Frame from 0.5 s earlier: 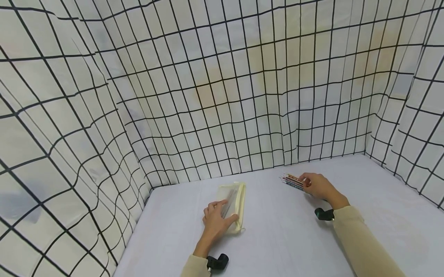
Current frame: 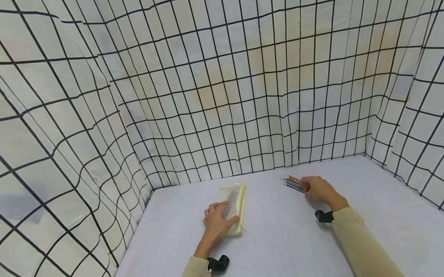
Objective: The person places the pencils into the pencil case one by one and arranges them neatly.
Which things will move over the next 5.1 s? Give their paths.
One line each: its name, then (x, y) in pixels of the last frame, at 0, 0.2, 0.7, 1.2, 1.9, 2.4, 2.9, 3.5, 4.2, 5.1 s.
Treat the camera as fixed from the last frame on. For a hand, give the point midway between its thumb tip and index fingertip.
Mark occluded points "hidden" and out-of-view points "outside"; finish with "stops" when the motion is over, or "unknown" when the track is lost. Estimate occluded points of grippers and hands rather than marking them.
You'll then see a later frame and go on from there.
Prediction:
dark pencil: (305, 192) (305, 192) (304, 192) (303, 192) (299, 192) (292, 191) (281, 191) (272, 198) (261, 207) (246, 206)
right hand: (294, 190) (294, 191) (293, 193) (291, 191) (284, 186) (279, 184) (269, 185) (261, 190) (250, 200) (237, 201)

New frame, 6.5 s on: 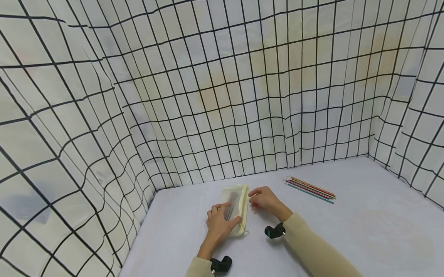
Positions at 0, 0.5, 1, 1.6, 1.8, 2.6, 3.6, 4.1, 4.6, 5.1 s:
teal pencil: (309, 193) (309, 193) (309, 193) (309, 193) (309, 193) (309, 193) (306, 193) (304, 192) (301, 191) (296, 190)
right hand: (241, 198) (261, 184) (278, 180) (289, 182) (291, 184) (296, 190) (294, 191) (291, 190) (287, 187) (283, 186)

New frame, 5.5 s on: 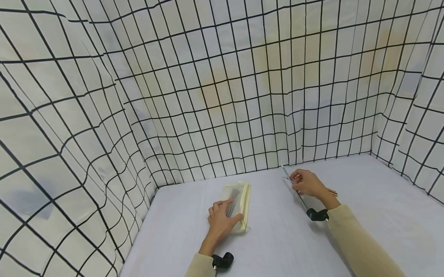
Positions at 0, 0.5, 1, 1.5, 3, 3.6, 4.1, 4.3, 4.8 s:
teal pencil: (296, 189) (293, 189) (291, 188) (289, 189) (260, 207) (251, 205) (245, 207) (244, 208) hidden
right hand: (282, 182) (281, 181) (279, 181) (278, 181) (250, 201) (240, 197) (236, 197) (235, 198) (233, 201)

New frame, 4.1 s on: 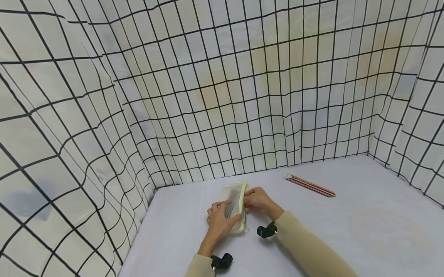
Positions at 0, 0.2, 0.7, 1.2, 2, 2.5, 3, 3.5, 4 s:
right hand: (235, 198) (234, 199) (232, 202) (236, 201) (262, 186) (277, 183) (285, 182) (294, 183) (299, 186)

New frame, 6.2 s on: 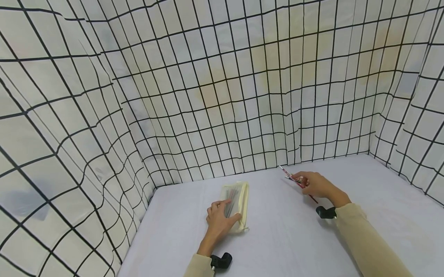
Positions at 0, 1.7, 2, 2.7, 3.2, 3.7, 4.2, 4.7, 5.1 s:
red pencil: (300, 185) (285, 190) (281, 192) (272, 198) (265, 204) (256, 207) (249, 208) (247, 209) (246, 211)
right hand: (289, 184) (273, 184) (270, 186) (261, 192) (254, 197) (245, 201) (238, 200) (235, 200) (232, 201)

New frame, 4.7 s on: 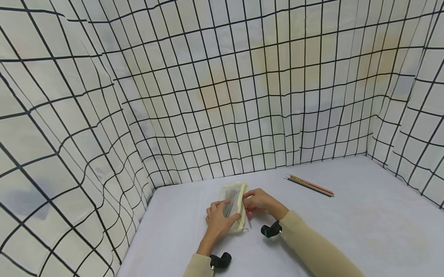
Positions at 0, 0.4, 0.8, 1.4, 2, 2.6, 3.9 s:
right hand: (235, 201) (231, 202) (232, 202) (245, 191) (267, 182) (281, 180) (296, 185)

